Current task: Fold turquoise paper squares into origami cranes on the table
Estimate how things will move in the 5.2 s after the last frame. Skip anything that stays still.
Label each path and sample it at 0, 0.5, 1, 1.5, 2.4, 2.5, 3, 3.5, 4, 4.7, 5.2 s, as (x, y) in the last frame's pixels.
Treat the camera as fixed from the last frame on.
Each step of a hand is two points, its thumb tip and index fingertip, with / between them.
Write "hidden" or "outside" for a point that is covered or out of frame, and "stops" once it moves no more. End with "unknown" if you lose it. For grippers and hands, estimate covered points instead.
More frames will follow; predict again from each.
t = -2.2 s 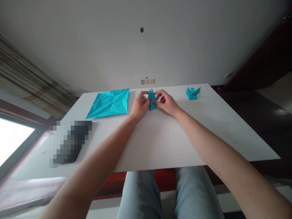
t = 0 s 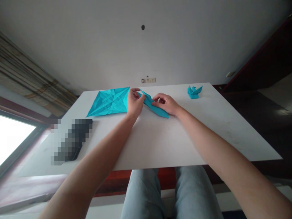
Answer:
turquoise origami paper: (152, 105) (153, 103) (154, 100) (157, 92) (149, 98) (149, 99) (151, 100) (154, 97) (153, 98) (155, 96) (155, 94)
left hand: (143, 96)/(139, 91) (144, 97)/(139, 91) (146, 96)/(144, 93) (158, 95)/(156, 99) (156, 93)/(152, 95) (156, 93)/(152, 95) (154, 91)/(151, 98) (155, 93)/(152, 94) (155, 95)/(152, 94) (154, 93)/(152, 95) (155, 91)/(152, 91)
right hand: (150, 104)/(153, 103) (151, 102)/(154, 101) (153, 99)/(156, 99) (158, 91)/(160, 92) (152, 101)/(153, 98) (151, 103)/(152, 98) (150, 101)/(151, 98) (153, 95)/(157, 95) (153, 96)/(158, 95) (152, 95)/(159, 93) (155, 90)/(160, 90)

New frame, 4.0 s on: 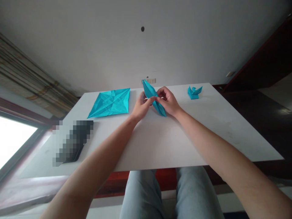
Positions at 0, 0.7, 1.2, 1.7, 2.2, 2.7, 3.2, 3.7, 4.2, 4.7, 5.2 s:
turquoise origami paper: (153, 99) (155, 97) (155, 95) (151, 95) (160, 86) (167, 86) (167, 87) (160, 91) (153, 93) (154, 100) (156, 103)
left hand: (155, 96)/(152, 95) (154, 93)/(152, 96) (155, 92)/(152, 92) (153, 91)/(151, 90) (159, 98)/(154, 90) (157, 96)/(156, 93) (156, 99)/(156, 96) (157, 98)/(153, 92) (151, 92)/(147, 95) (153, 97)/(150, 98) (156, 98)/(150, 101)
right hand: (152, 97)/(158, 96) (152, 96)/(159, 94) (155, 91)/(160, 91) (151, 100)/(156, 92) (160, 85)/(166, 85) (172, 80)/(177, 82) (171, 81)/(175, 82) (160, 87)/(163, 90) (155, 97)/(159, 94) (156, 97)/(157, 94) (156, 98)/(158, 99)

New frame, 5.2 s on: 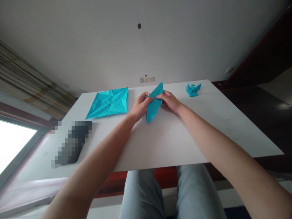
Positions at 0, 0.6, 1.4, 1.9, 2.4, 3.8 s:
turquoise origami paper: (155, 102) (151, 97) (152, 95) (152, 94) (152, 98) (153, 99)
left hand: (155, 97)/(149, 99) (147, 93)/(142, 95) (146, 93)/(144, 90) (148, 95)/(146, 90) (145, 92)/(147, 99) (154, 98)/(148, 93)
right hand: (155, 97)/(157, 97) (152, 99)/(156, 96) (154, 93)/(156, 92) (154, 94)/(157, 89) (160, 85)/(154, 94) (155, 94)/(154, 91)

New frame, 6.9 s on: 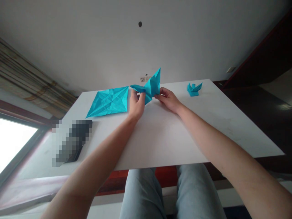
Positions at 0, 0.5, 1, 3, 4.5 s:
turquoise origami paper: (149, 89) (148, 87) (149, 87) (147, 95) (147, 87)
left hand: (143, 91)/(143, 92) (140, 91)/(141, 95) (143, 91)/(142, 99) (126, 79)/(128, 96) (135, 84)/(135, 92)
right hand: (153, 96)/(157, 96) (155, 91)/(158, 91) (159, 88)/(159, 90) (156, 99)/(159, 89) (163, 85)/(166, 88)

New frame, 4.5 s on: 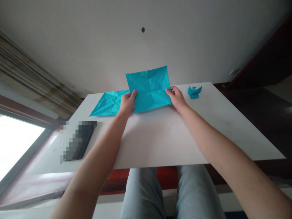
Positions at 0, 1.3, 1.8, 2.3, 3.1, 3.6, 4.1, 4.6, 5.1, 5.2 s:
turquoise origami paper: (149, 89) (110, 103) stops
small turquoise origami crane: (194, 92) (194, 92) (194, 92) (179, 70) (154, 92) (153, 92) (155, 96) stops
left hand: (137, 87)/(137, 95) (106, 107)/(85, 99) (194, 99)/(191, 86) (180, 75)/(179, 78) (154, 95)/(152, 93) (153, 91)/(153, 93) (154, 91)/(156, 94) (155, 93)/(157, 95) (155, 93)/(157, 95) (154, 93)/(155, 94)

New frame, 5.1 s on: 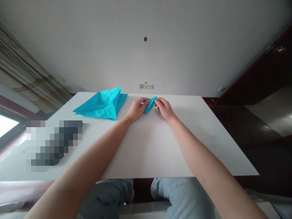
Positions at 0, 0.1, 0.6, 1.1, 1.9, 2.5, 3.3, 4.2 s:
small turquoise origami crane: (150, 105) (150, 105) (152, 102) (155, 100) (153, 101) (151, 102) (151, 98) (154, 101)
left hand: (150, 101)/(151, 102) (149, 101)/(150, 101) (153, 107)/(152, 97) (151, 107)/(151, 100) (151, 103)/(147, 102) (147, 102)/(146, 103) (152, 107)/(149, 104) (150, 105)/(150, 104)
right hand: (154, 99)/(155, 104) (152, 102)/(154, 105) (154, 99)/(156, 103) (156, 97)/(159, 101) (153, 100)/(156, 102) (153, 105)/(154, 100) (151, 102)/(152, 103) (151, 103)/(154, 100)

